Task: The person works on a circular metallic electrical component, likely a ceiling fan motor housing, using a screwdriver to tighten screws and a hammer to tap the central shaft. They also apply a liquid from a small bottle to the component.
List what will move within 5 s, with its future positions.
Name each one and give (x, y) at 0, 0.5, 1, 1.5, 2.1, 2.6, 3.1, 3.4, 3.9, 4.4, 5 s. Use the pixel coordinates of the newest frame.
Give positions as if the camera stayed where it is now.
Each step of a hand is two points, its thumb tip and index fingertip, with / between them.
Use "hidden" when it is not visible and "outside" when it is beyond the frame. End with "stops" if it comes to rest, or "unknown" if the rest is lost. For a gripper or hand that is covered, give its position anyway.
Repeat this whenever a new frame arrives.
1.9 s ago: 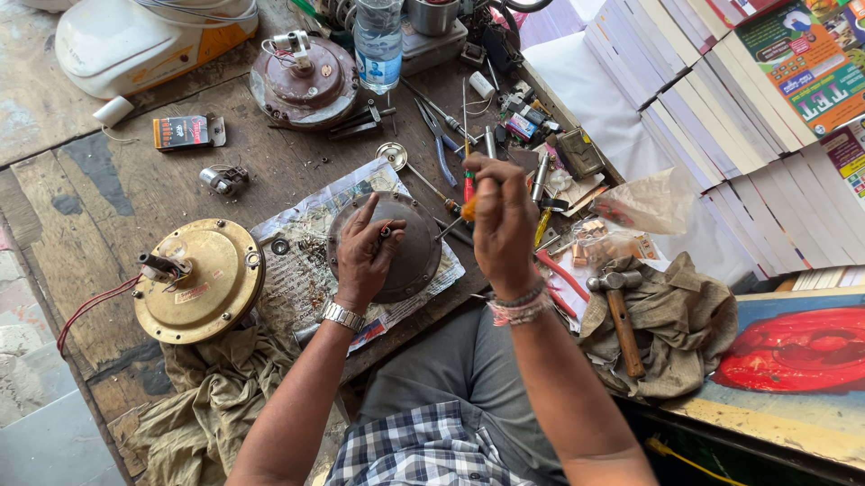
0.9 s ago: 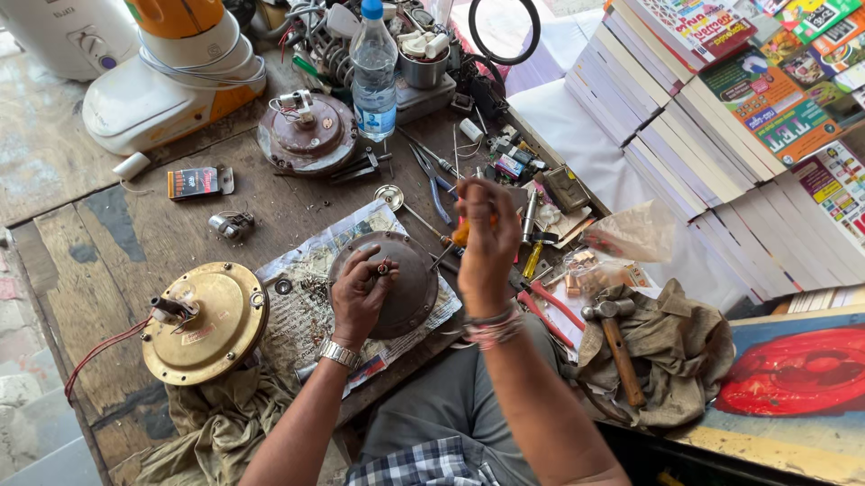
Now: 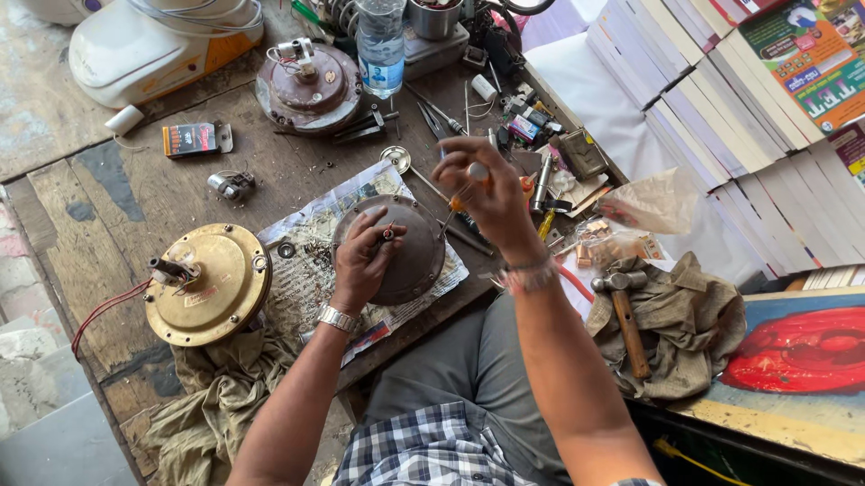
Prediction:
orange-handled screwdriver: (458, 201) (505, 218) (496, 232) (490, 216) (474, 216) (470, 205) (465, 200) (463, 192) stops
right hand: (448, 179)/(446, 161) (499, 221)/(575, 175) (489, 240)/(540, 193) (483, 218)/(523, 180) (460, 218)/(496, 177) (482, 167)/(468, 173) (479, 154)/(465, 159) (460, 156)/(447, 154) (443, 165)/(442, 128) (449, 201)/(447, 140) (454, 198)/(465, 146)

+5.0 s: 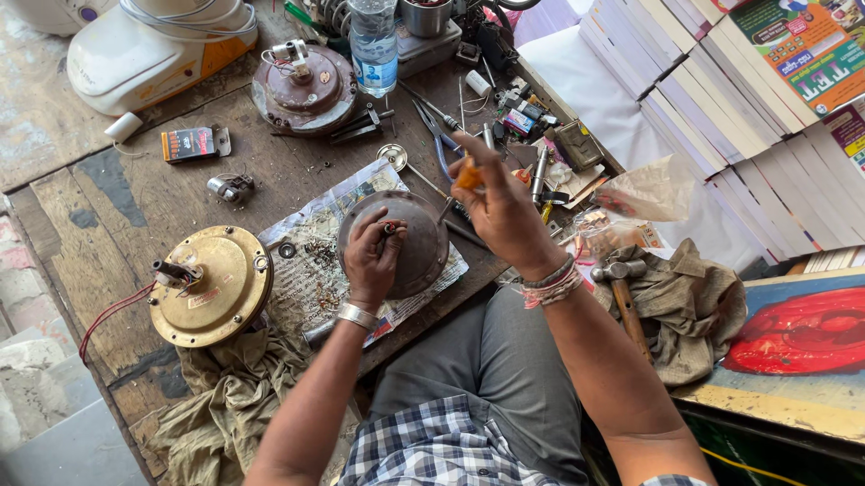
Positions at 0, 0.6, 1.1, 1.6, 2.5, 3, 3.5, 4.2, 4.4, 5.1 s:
orange-handled screwdriver: (461, 185) (488, 206) (482, 206) (478, 210) (468, 201) (462, 213) (465, 209) (466, 211) (465, 212) (495, 221)
left hand: (402, 229)/(400, 222) (405, 231)/(398, 223) (405, 231)/(398, 225) (405, 232)/(397, 226) (404, 231)/(398, 229) (405, 233)/(399, 227) (406, 233)/(397, 227) (405, 235)/(398, 226) (410, 234)/(390, 231) (417, 264)/(374, 198)
right hand: (455, 190)/(464, 137) (486, 209)/(512, 155) (480, 206)/(503, 157) (473, 210)/(501, 163) (450, 204)/(460, 146) (443, 213)/(449, 166) (461, 210)/(467, 169) (451, 213)/(468, 168) (449, 215)/(466, 168) (491, 217)/(529, 167)

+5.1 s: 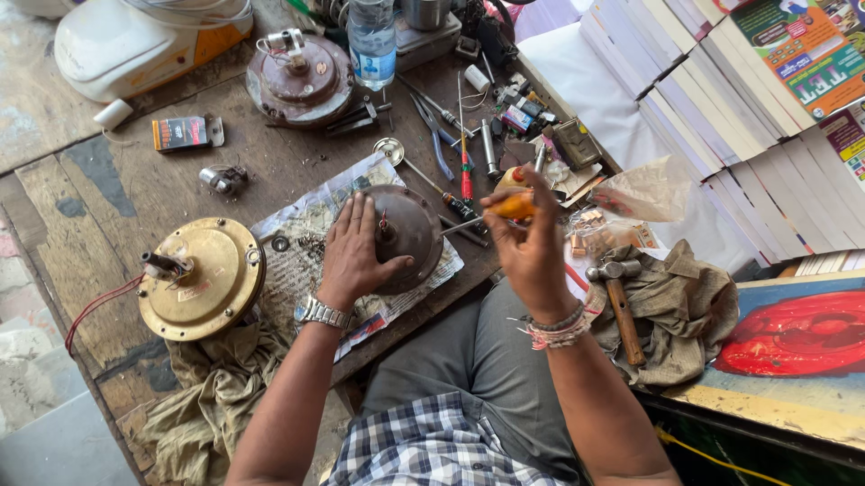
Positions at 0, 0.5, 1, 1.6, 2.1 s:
orange-handled screwdriver: (489, 216) (489, 218) (467, 231) (442, 236) (458, 228)
right hand: (485, 212)/(523, 162) (484, 218)/(518, 169) (459, 236)/(479, 186) (438, 249)/(432, 206) (440, 235)/(452, 178)

